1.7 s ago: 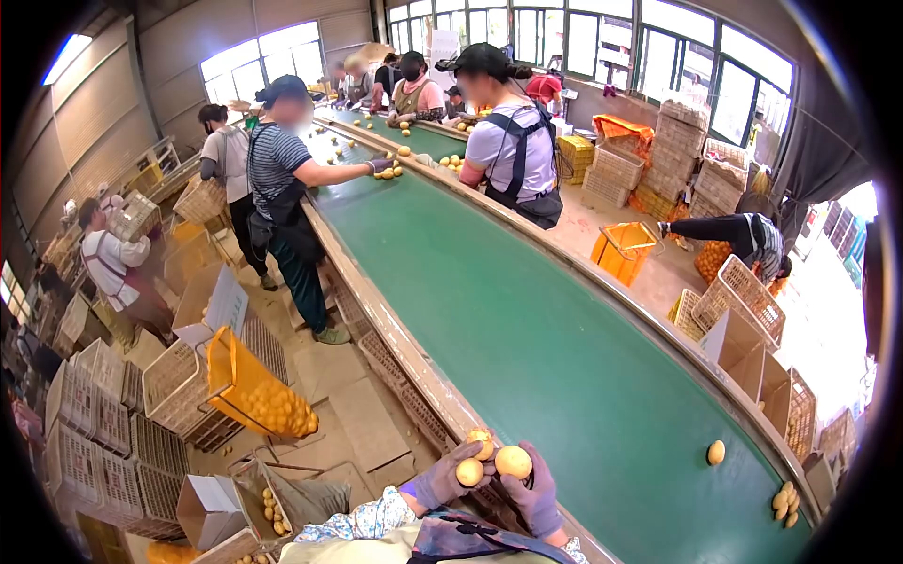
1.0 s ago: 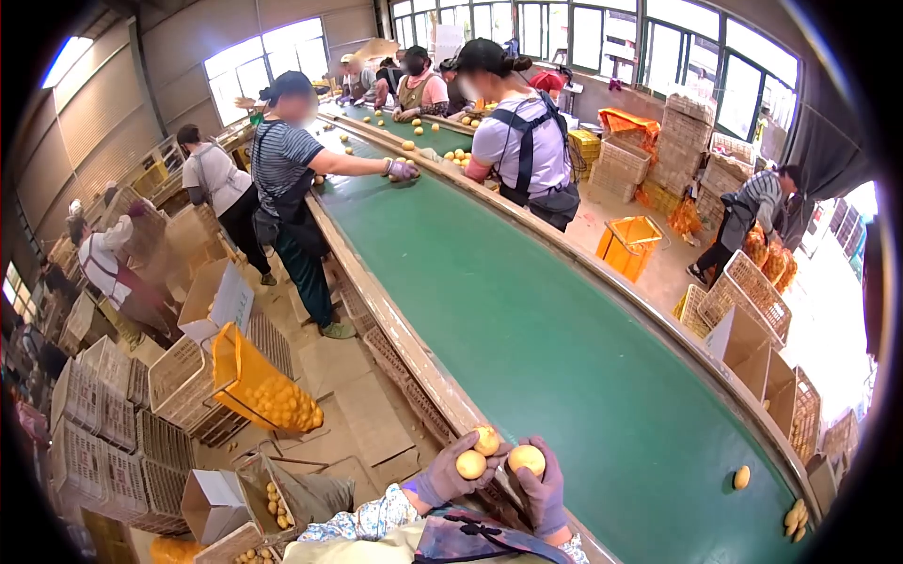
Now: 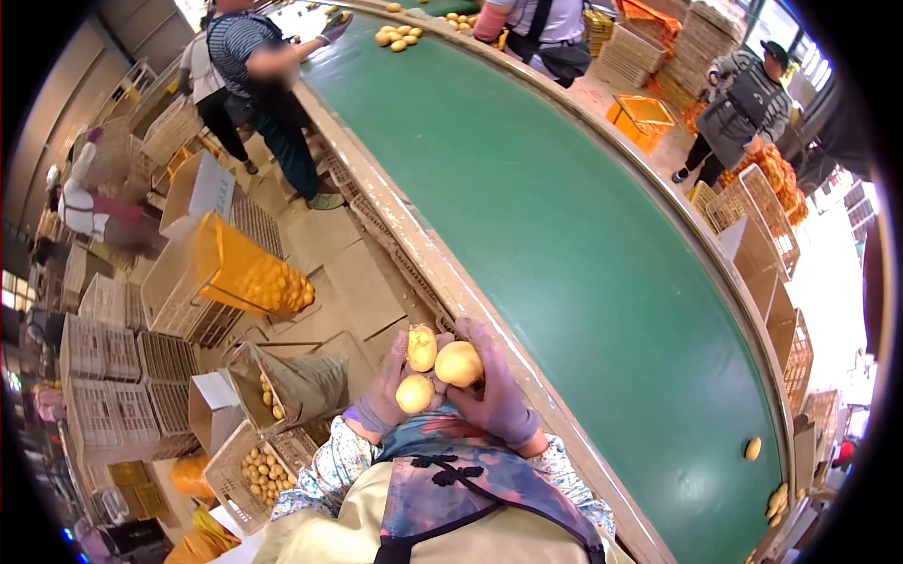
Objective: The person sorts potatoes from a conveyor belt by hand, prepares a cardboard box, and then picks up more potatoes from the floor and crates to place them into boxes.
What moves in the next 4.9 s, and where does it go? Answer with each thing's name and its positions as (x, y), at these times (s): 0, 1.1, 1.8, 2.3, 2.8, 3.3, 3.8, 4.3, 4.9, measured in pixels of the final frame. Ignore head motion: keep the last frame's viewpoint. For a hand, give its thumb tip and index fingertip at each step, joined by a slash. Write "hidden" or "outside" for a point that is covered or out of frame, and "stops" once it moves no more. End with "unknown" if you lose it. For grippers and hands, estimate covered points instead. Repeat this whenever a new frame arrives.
blemished yellow potato: (420, 347) (274, 313) (276, 295) (282, 357) (237, 396) hidden hidden hidden hidden
small round yellow potato: (415, 393) (270, 342) (311, 319) (317, 338) (311, 359) (438, 320) hidden hidden hidden
large round yellow potato: (459, 364) (303, 285) (298, 306) (301, 320) (293, 347) (442, 344) (391, 346) (643, 332) (764, 230)
left hand: (435, 380)/(425, 335) (259, 311)/(288, 304) (290, 306)/(289, 285) (266, 341)/(284, 338) (247, 396)/(250, 390) (295, 371)/(291, 359) (342, 260)/(363, 254) (493, 249)/(505, 227) (474, 224)/(478, 207)
right hand: (452, 382)/(474, 321) (318, 271)/(296, 289) (297, 320)/(299, 287) (298, 320)/(302, 313) (289, 344)/(295, 342) (441, 320)/(429, 325) (410, 329)/(385, 328) (636, 333)/(656, 314) (689, 199)/(707, 190)

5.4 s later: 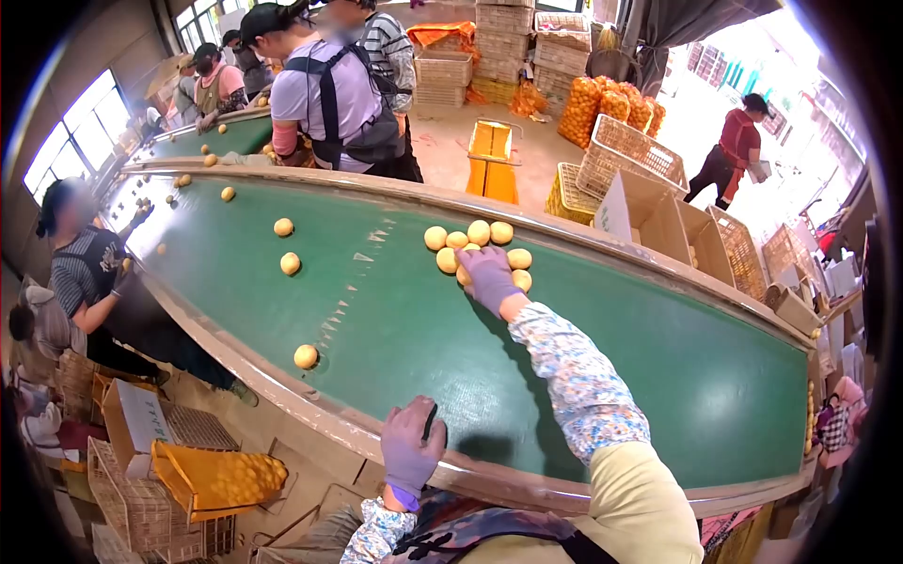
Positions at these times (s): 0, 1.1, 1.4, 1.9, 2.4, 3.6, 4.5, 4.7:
yellow potato: (306, 357) (306, 357) (279, 335) (267, 292) (267, 292) hidden hidden hidden
yellow potato: (501, 233) (501, 233) (467, 226) (519, 207) (540, 182) hidden hidden hidden
yellow potato: (478, 233) (478, 233) (478, 233) (478, 233) (532, 255) hidden hidden hidden
left hand: (436, 421)/(433, 406) (310, 366)/(309, 353) (291, 357)/(291, 343) (281, 355)/(281, 339) (268, 342)/(268, 328) (262, 336)/(262, 323) (250, 331)/(249, 319) (246, 330)/(245, 320)
right hand: (469, 277)/(460, 261) (499, 253)/(514, 237) (471, 226)/(486, 220) (500, 216)/(528, 196) (529, 236)/(550, 239) (536, 291)/(557, 282) (424, 309)/(421, 286) (401, 294)/(401, 273)

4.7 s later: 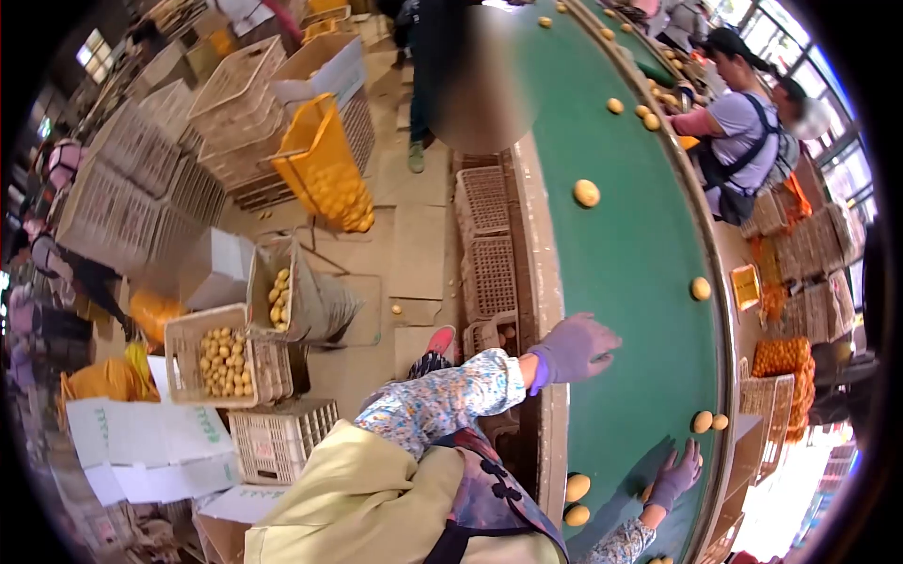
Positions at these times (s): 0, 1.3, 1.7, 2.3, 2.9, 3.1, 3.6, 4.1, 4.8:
small oval yellow potato: (397, 309) (397, 309) (397, 309) (397, 309) (397, 309) (397, 309) (397, 309) (403, 279) (407, 257)
left hand: (607, 357)/(614, 344) (330, 320)/(323, 316) (371, 318)/(372, 320) (376, 316)/(378, 322) (374, 327)/(375, 334) (377, 334)/(376, 339) (381, 339)/(379, 342) (357, 339)/(349, 340) (426, 332)/(424, 328)
right hand: (671, 452)/(685, 439) (524, 158)/(546, 130) (522, 140)/(545, 121) (522, 125)/(540, 111) (524, 114)/(535, 99) (520, 114)/(535, 99) (498, 119)/(515, 105) (470, 145)/(488, 131) (518, 105)/(532, 87)

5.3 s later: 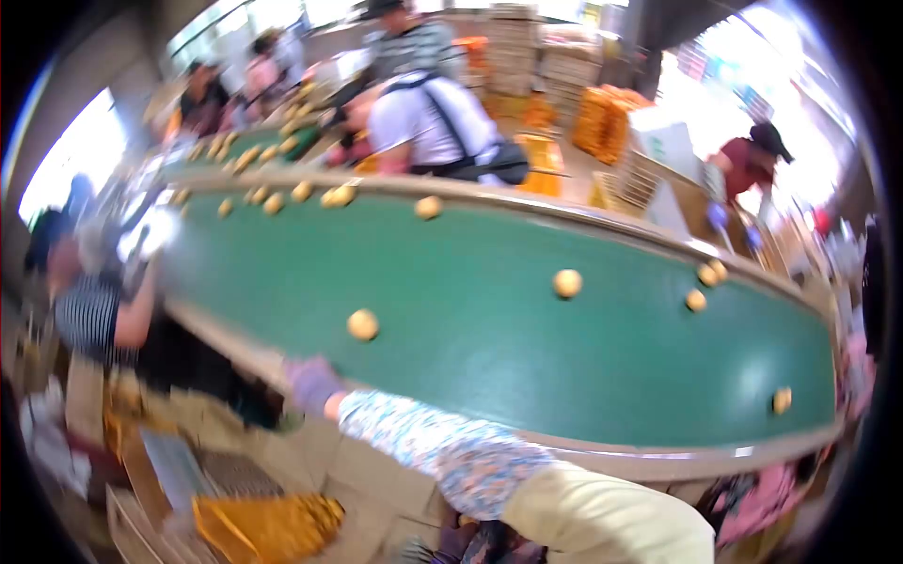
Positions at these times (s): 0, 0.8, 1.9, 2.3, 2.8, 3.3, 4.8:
small oval yellow potato: (482, 496) (515, 413) (669, 434) (742, 449) (744, 444) stops
left hand: (481, 526)/(471, 506) (503, 417)/(505, 385) (655, 437)/(664, 412) (728, 451)/(736, 430) stops
right hand: (296, 392)/(289, 364) (561, 441)/(568, 433) (646, 519)/(651, 508) outside (658, 543)/(656, 541) (658, 534)/(656, 531) (673, 525)/(669, 526)

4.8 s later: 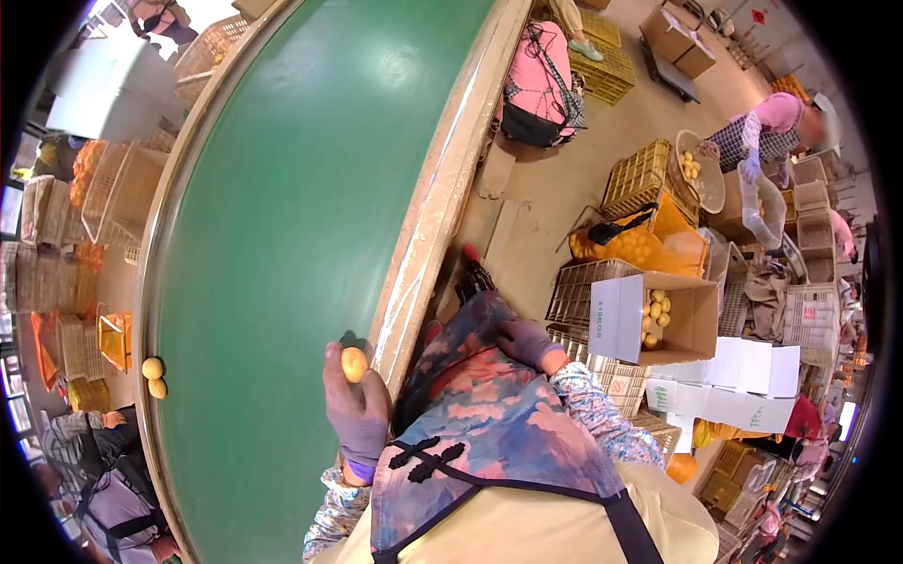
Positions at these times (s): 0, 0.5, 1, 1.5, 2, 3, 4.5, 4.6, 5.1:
small oval yellow potato: (354, 364) (358, 371) (361, 376) (358, 373) (358, 375) (370, 200) (392, 149) (394, 147) (388, 158)
left hand: (364, 376)/(332, 349) (365, 383)/(336, 357) (376, 384)/(354, 373) (372, 387)/(341, 361) (374, 385)/(343, 361) (380, 197)/(350, 192) (381, 145)/(383, 143) (384, 143)/(386, 141) (376, 148)/(385, 143)
right hand: (498, 340)/(500, 334) (487, 333)/(486, 324) (475, 336)/(475, 329) (456, 334)/(458, 325) (473, 334)/(473, 330) (446, 102)/(437, 93) (447, 96)/(436, 84) (446, 94)/(436, 82) (439, 106)/(429, 93)

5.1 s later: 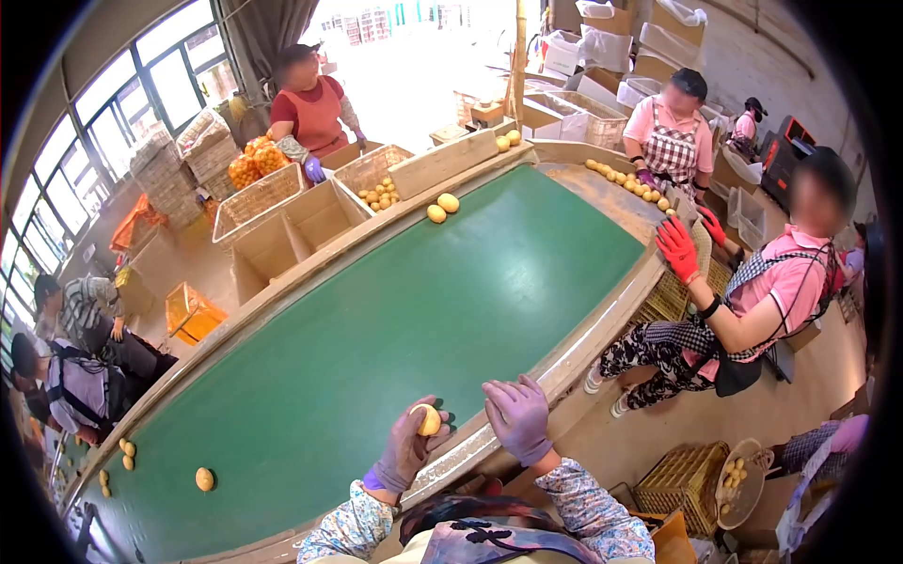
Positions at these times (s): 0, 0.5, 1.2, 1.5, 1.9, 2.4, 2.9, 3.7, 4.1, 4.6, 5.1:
small oval yellow potato: (425, 419) (425, 424) (421, 420) (422, 422) (422, 424) (422, 428) (423, 431) (402, 456) (387, 466) (393, 468) hidden
left hand: (418, 410)/(434, 402) (418, 414)/(434, 406) (416, 413)/(429, 405) (417, 415)/(430, 407) (416, 418)/(431, 408) (413, 420)/(430, 411) (414, 425)/(431, 416) (395, 449)/(412, 439) (380, 460)/(398, 448) (389, 460)/(398, 468) (437, 467)/(439, 470)
right hand: (490, 400)/(488, 385) (489, 403)/(488, 390) (487, 404)/(485, 391) (486, 405)/(484, 391) (487, 409)/(486, 394) (485, 412)/(485, 398) (485, 417)/(484, 404) (466, 445)/(465, 432) (447, 461)/(448, 446) (449, 458)/(449, 445) (448, 461)/(449, 453)

